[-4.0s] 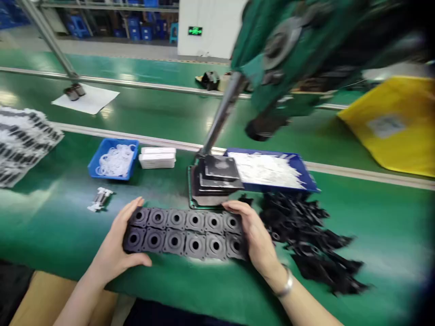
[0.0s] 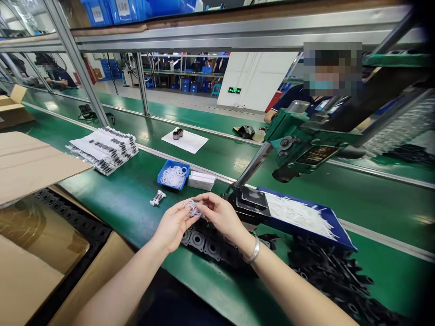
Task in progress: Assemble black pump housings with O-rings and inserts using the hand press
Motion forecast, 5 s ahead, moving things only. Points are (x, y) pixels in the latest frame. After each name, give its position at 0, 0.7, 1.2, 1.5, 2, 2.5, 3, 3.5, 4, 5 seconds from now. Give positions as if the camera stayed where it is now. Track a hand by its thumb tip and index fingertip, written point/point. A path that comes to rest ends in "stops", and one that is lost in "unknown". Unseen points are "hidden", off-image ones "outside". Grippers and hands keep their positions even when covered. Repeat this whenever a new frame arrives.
bunch of white O-rings: (192, 209) (185, 206) (184, 210) (182, 212) (167, 211) (164, 223) (184, 237) (187, 236) (190, 230) (201, 241)
white O-ring: hidden hidden hidden hidden (194, 211) (191, 211) (188, 217) stops
left hand: (194, 206)/(196, 200) (185, 202)/(185, 194) (187, 209)/(189, 199) (186, 211)/(186, 199) (173, 207)/(170, 206) (167, 219)/(171, 218) (182, 234)/(191, 235) (181, 235)/(191, 237) (189, 227)/(195, 222) (198, 236)/(204, 237)
right hand: (197, 204)/(194, 201) (193, 202)/(191, 199) (189, 205)/(184, 198) (186, 208)/(181, 198) (194, 210)/(194, 209) (194, 206)/(193, 211) (193, 214)/(190, 214) (203, 223)/(192, 215) (195, 228)/(202, 232) (207, 222)/(203, 216)

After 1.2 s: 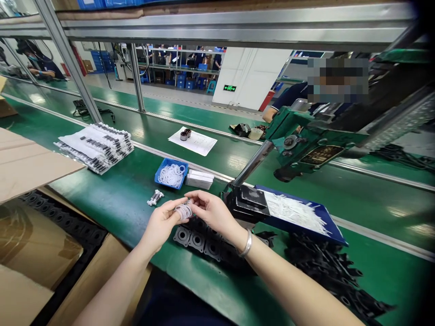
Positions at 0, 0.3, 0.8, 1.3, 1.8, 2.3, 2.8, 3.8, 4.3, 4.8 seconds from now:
bunch of white O-rings: (184, 212) (181, 214) (166, 213) (163, 225) (183, 239) (186, 238) (190, 232) (201, 243) (201, 245) (181, 229)
white O-ring: hidden hidden (192, 211) (190, 211) (187, 218) stops
left hand: (187, 211)/(188, 200) (186, 212)/(185, 200) (173, 209)/(169, 208) (166, 221)/(169, 220) (181, 236)/(191, 236) (180, 237)/(191, 239) (189, 229)/(195, 223) (198, 237)/(204, 239) (201, 242)/(205, 243) (175, 224)/(187, 221)
right hand: (188, 206)/(183, 199) (186, 210)/(181, 199) (192, 210)/(193, 209) (193, 206)/(192, 211) (192, 214)/(189, 215) (203, 224)/(191, 216) (196, 230)/(203, 234) (207, 223)/(203, 216) (208, 223)/(200, 221) (210, 227)/(202, 215)

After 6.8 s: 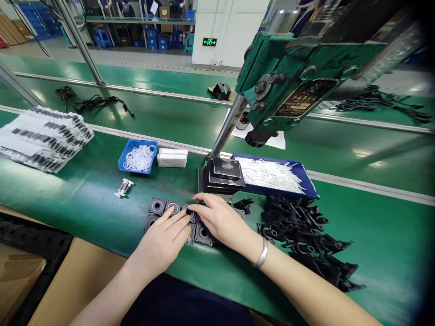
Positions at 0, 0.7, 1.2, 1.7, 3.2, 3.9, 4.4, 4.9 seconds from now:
bunch of white O-rings: (188, 236) (190, 232) (180, 229) (204, 239) (218, 237) (221, 235) (223, 234) (230, 235)
white O-ring: hidden (197, 225) (205, 214) hidden hidden (207, 212) stops
white O-ring: hidden hidden hidden hidden hidden hidden (229, 231) (242, 215)
left hand: (184, 233)/(191, 229) (187, 225)/(197, 219) (184, 222)/(192, 216) (197, 232)/(210, 230) (212, 229)/(225, 228) (220, 236)/(228, 234) (220, 228)/(231, 228) (225, 228)/(234, 224)
right hand: (200, 211)/(189, 207) (201, 226)/(204, 230) (209, 211)/(212, 215) (219, 213)/(205, 206) (227, 211)/(231, 217) (238, 216)/(221, 210) (238, 238)/(237, 237) (247, 212)/(252, 221)

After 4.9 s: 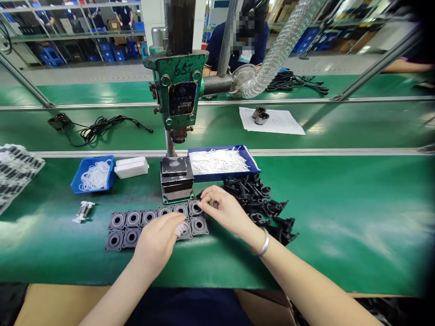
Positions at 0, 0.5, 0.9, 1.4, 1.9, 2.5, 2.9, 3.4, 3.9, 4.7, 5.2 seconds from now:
bunch of white O-rings: (181, 229) (178, 230) (175, 231) (116, 266) (107, 269) (96, 273) (98, 270) (106, 268) (115, 267) (144, 267) (139, 269)
white O-ring: hidden hidden hidden (126, 252) (113, 242) stops
white O-ring: hidden hidden hidden hidden hidden (109, 262) (127, 240) (133, 238) stops
white O-ring: hidden hidden hidden hidden hidden hidden hidden hidden (128, 256) (149, 238) (149, 235)
left hand: (177, 224)/(185, 217) (193, 229)/(200, 225) (174, 227)/(184, 223) (110, 263)/(121, 250) (104, 273)/(114, 262) (94, 269)/(103, 256) (97, 266)/(105, 252) (123, 269)/(135, 257) (115, 262)/(121, 256) (141, 267)/(151, 254) (133, 262)/(144, 252)
right hand: (199, 203)/(204, 209) (195, 200)/(194, 199) (204, 195)/(201, 200) (123, 244)/(133, 248) (111, 237)/(111, 236) (107, 262)/(105, 256) (125, 238)/(129, 241) (137, 230)/(127, 232) (131, 253)/(128, 247) (152, 230)/(150, 231) (163, 227)/(151, 224)

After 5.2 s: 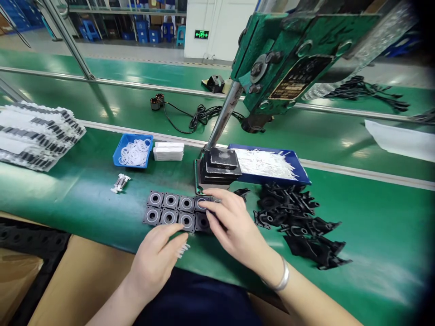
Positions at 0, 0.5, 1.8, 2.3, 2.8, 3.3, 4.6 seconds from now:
bunch of white O-rings: (182, 249) (186, 240) (204, 237) (225, 247) hidden hidden hidden
white O-ring: hidden hidden (241, 232) (254, 219) (254, 216) (258, 220) hidden
left hand: (175, 241)/(187, 234) (183, 236)/(194, 228) (206, 233)/(213, 227) (222, 248)/(229, 242) (223, 245)/(228, 240) (222, 246)/(228, 240) (241, 245)/(246, 240)
right hand: (210, 216)/(199, 209) (207, 222)/(209, 226) (219, 233)/(221, 238) (233, 218)/(235, 224) (239, 224)/(225, 214) (245, 226)/(230, 219) (251, 216)/(251, 218)

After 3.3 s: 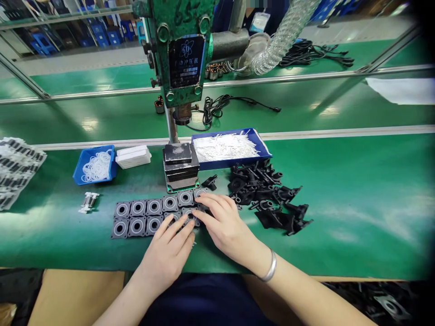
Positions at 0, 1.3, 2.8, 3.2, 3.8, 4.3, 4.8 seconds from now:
white O-ring: (189, 216) hidden (144, 262) stops
bunch of white-ended rotor inserts: (89, 202) (89, 202) (93, 202) (142, 224) (151, 246) (162, 239) (169, 233)
white-ended rotor insert: hidden hidden hidden hidden (178, 222) (195, 204) (197, 201)
left hand: (187, 243)/(196, 235) (206, 237)/(212, 231) (96, 209)/(90, 204) (147, 238)/(136, 218) (155, 245)/(158, 224) (166, 243)/(161, 217) (175, 237)/(169, 217)
right hand: (205, 217)/(193, 214) (212, 206)/(212, 208) unknown

